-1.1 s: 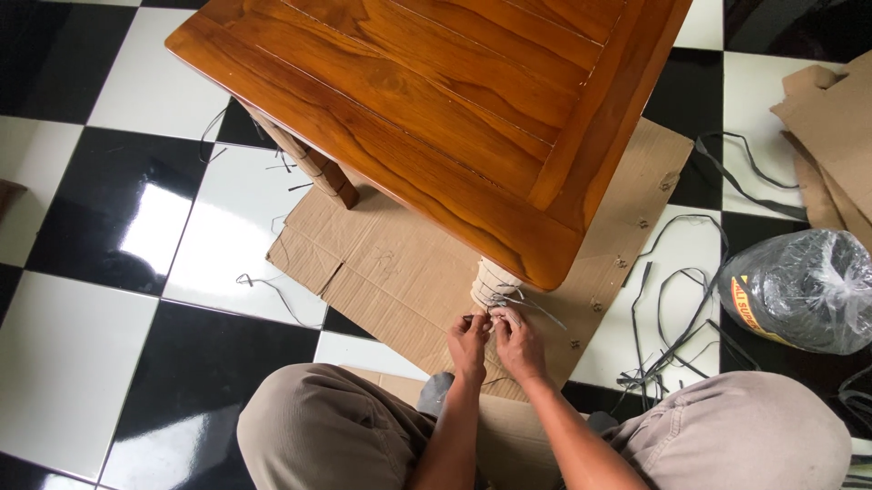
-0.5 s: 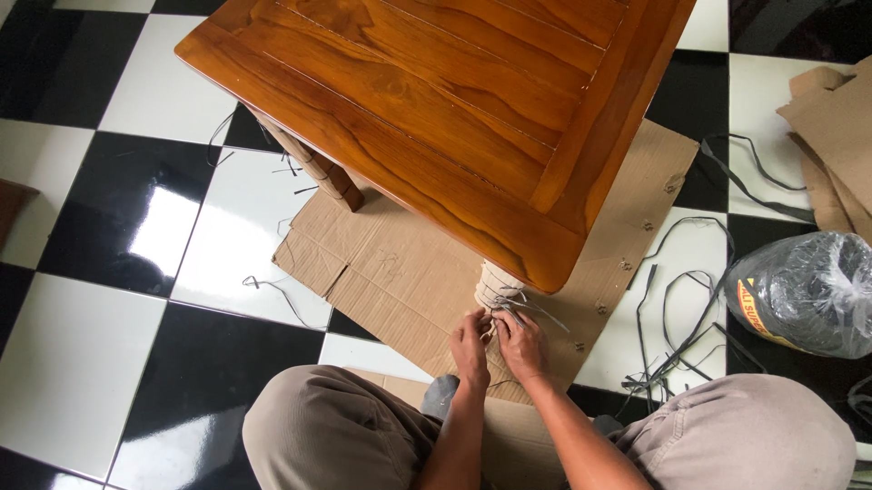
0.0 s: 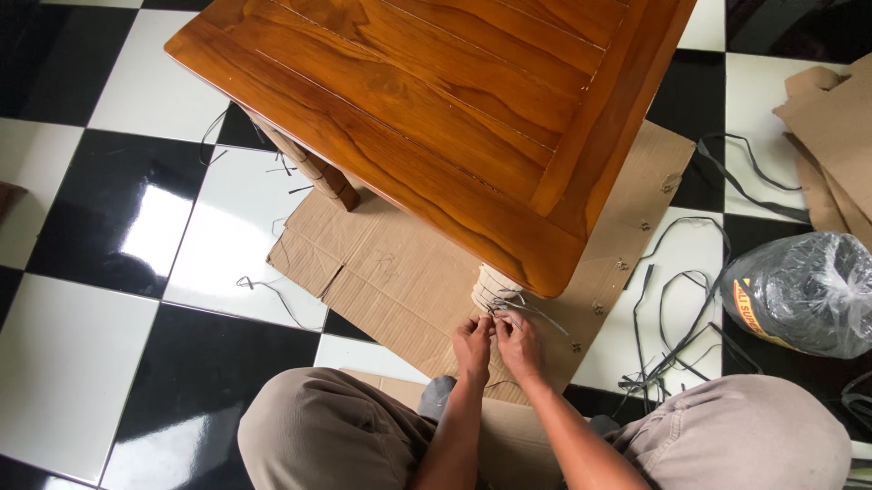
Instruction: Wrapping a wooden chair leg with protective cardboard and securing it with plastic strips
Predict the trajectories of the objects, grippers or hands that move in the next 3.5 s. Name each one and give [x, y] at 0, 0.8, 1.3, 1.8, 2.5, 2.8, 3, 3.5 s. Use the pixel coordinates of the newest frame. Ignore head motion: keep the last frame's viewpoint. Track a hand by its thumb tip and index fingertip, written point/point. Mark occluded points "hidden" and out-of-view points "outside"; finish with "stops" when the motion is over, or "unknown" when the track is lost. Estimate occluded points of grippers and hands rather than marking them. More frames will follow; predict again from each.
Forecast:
right hand: [499, 322]/[499, 317] [498, 324]/[492, 317] [496, 321]/[494, 318] [506, 326]/[504, 324] [509, 335]/[511, 332] [508, 334]/[508, 335] [508, 336]/[504, 338] [508, 345]/[501, 340]

